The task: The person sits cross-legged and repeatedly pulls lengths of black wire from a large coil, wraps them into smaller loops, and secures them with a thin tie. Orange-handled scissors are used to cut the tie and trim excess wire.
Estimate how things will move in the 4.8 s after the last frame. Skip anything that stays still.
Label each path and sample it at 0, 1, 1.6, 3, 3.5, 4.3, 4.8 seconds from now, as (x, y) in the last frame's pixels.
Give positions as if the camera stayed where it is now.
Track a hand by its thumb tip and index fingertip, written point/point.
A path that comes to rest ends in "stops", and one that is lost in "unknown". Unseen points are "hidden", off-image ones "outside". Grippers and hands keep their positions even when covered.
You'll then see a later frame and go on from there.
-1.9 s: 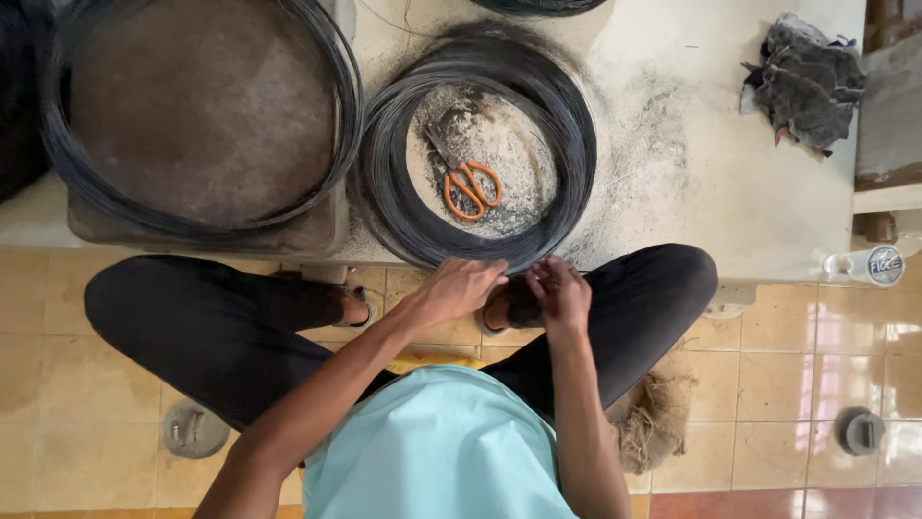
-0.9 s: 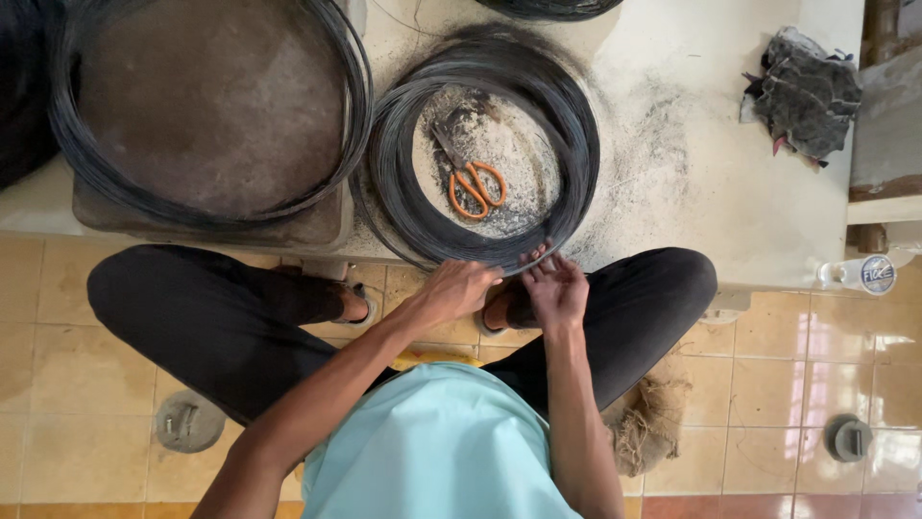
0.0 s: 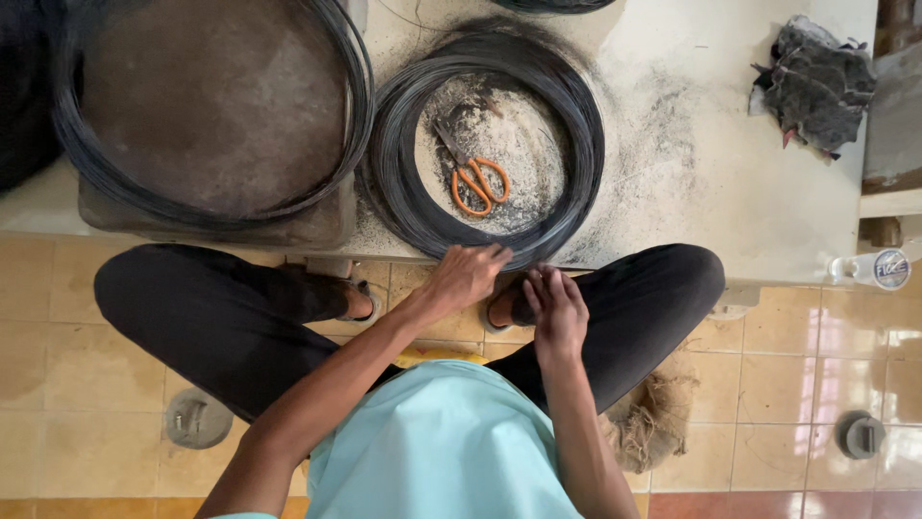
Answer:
left hand: (490, 271)/(510, 255) (478, 292)/(494, 270) (494, 269)/(507, 259) (475, 284)/(497, 266) (485, 260)/(503, 253) (478, 282)/(508, 256) (476, 286)/(502, 268)
right hand: (557, 273)/(550, 271) (540, 247)/(523, 250) (525, 276)/(526, 280) (545, 246)/(526, 247) (549, 249)/(534, 246) (532, 252)/(529, 254) (524, 257)/(524, 256)

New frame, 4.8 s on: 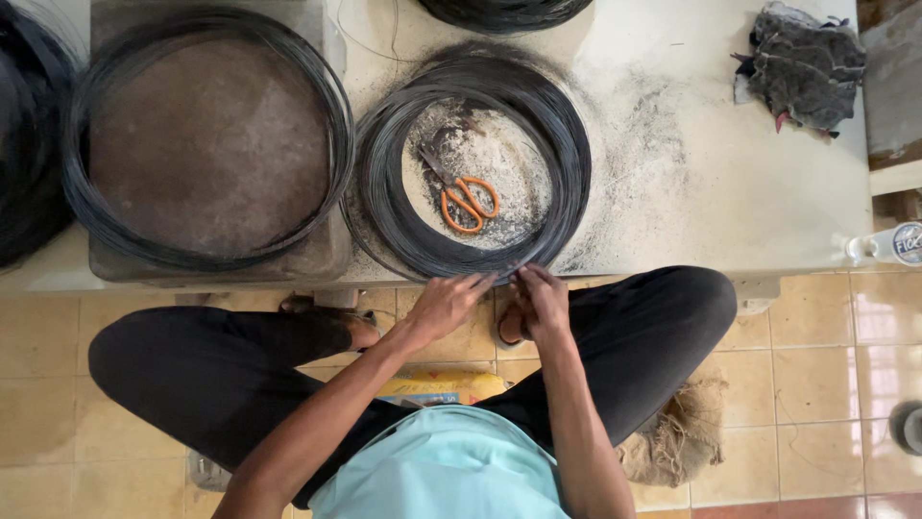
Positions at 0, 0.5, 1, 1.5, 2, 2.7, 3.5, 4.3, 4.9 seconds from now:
thin loop of black wire: (460, 183) (457, 185) (459, 184) (460, 187) (460, 187) (472, 181) (484, 177) stops
left hand: (470, 300)/(494, 280) (471, 293)/(490, 283) (464, 298)/(491, 276) (465, 302)/(495, 278) (466, 306)/(493, 287) (474, 297)/(498, 285) (479, 306)/(496, 290) (527, 285)/(535, 273) (527, 293)/(533, 282)
right hand: (519, 267)/(520, 266) (521, 251)/(512, 262) (528, 257)/(524, 263) (530, 255)/(522, 259) (520, 265)/(522, 265) (568, 215)/(565, 206) (591, 208)/(590, 208) (583, 229)/(585, 227) (611, 214)/(605, 211)

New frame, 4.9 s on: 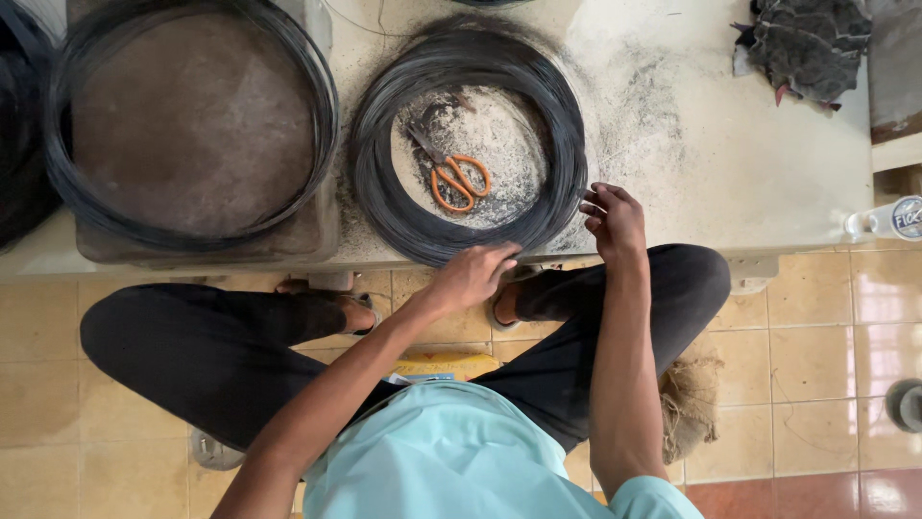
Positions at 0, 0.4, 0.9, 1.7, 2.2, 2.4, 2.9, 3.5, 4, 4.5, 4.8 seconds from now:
thin loop of black wire: (470, 157) (468, 162) (469, 169) (466, 172) (467, 173) (467, 174) (467, 177) (463, 177) stops
left hand: (513, 270)/(519, 259) (502, 270)/(512, 274) (515, 276)/(516, 276) (512, 279)/(512, 273) (512, 265)/(516, 270) (512, 265)/(522, 257) (501, 274)/(518, 265) (493, 264)/(517, 254) (486, 248)/(501, 254) (502, 259)/(501, 265) (512, 270)/(505, 272)
right hand: (601, 189)/(594, 187) (589, 207)/(587, 205) (570, 234)/(570, 234) (569, 236)/(568, 234) (555, 252)/(554, 251) (553, 251)/(553, 250) (553, 254)/(552, 252) (555, 241)/(544, 235) (561, 232)/(549, 223) (558, 232)/(549, 225) (563, 227)/(555, 220)

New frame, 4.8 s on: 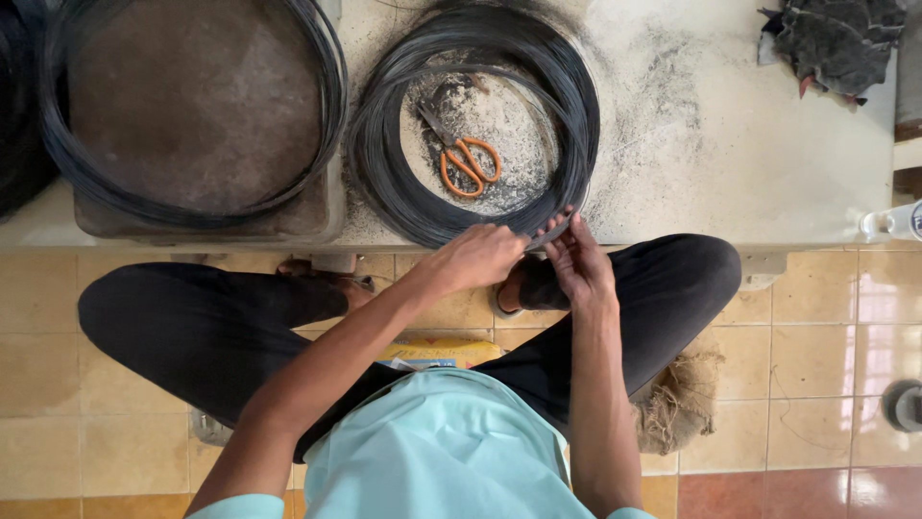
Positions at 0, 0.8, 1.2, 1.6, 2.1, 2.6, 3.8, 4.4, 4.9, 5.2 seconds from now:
left hand: (522, 258)/(514, 260) (518, 253)/(536, 238) (518, 263)/(517, 258) (515, 260)/(520, 266) (514, 257)/(535, 248) (506, 253)/(529, 246) (505, 263)/(530, 248) (507, 262)/(536, 247) (503, 259)/(532, 246) (494, 259)/(528, 242)
right hand: (575, 216)/(567, 208) (542, 296)/(543, 267) (549, 212)/(544, 208) (533, 223)/(578, 197) (582, 223)/(602, 221) (538, 246)/(537, 244) (543, 260)/(536, 217) (571, 245)/(608, 217) (553, 259)/(583, 238) (563, 261)/(566, 239)

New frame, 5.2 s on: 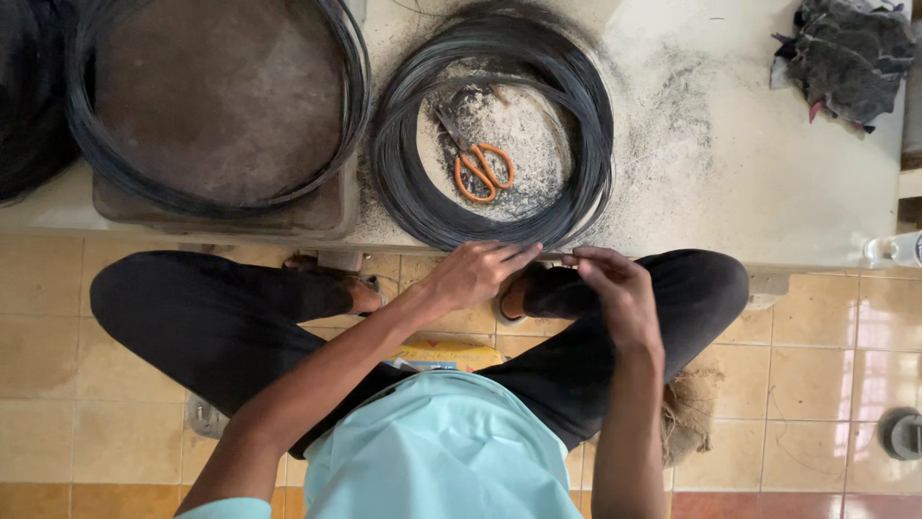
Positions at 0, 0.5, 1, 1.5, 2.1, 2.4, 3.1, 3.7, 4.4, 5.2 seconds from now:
right hand: (573, 270)/(576, 249) (557, 232)/(570, 228) (573, 235)/(561, 237) (584, 237)/(575, 237) (569, 234)/(569, 235) (581, 256)/(572, 256) (575, 238)/(587, 235) (562, 238)/(563, 239) (580, 240)/(569, 233) (589, 235)/(588, 231)

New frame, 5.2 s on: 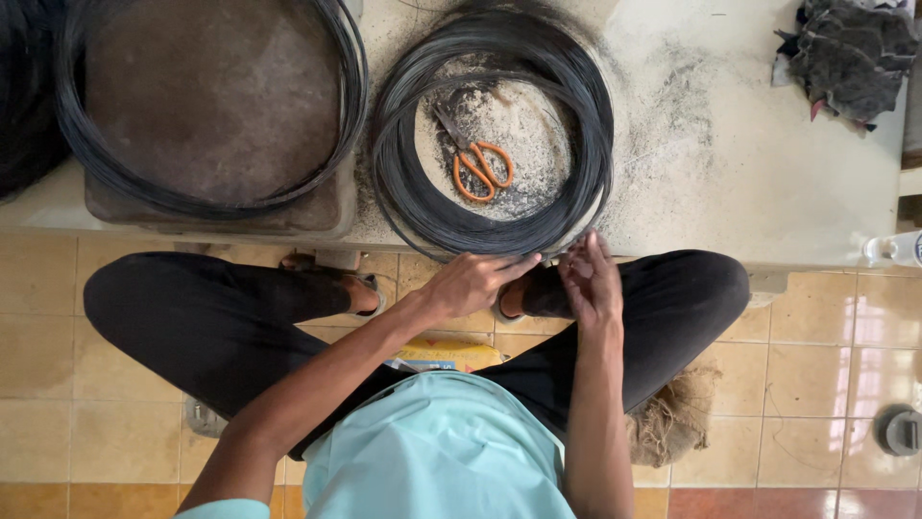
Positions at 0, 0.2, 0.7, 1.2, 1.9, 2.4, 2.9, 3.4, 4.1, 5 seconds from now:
thin loop of black wire: (491, 167) (489, 169) (486, 169) (485, 171) (483, 175) (487, 174) (503, 138) (247, 90) (213, 83) (213, 83)
left hand: (502, 276)/(542, 262) (503, 275)/(542, 262) (502, 277)/(539, 266) (494, 283)/(532, 269) (493, 286)/(519, 272) (402, 219)/(393, 214) (374, 202)/(362, 182) (77, 159)/(28, 131) (343, 227)/(315, 180) (439, 273)/(455, 233)
right hand: (589, 236)/(589, 231) (592, 235)/(578, 228) (575, 231)/(577, 241) (574, 237)/(571, 243) (592, 188)/(586, 187) (595, 201)/(589, 191) (626, 199)/(627, 181) (398, 129)/(407, 113) (416, 201)/(412, 185) (486, 255)/(485, 244)

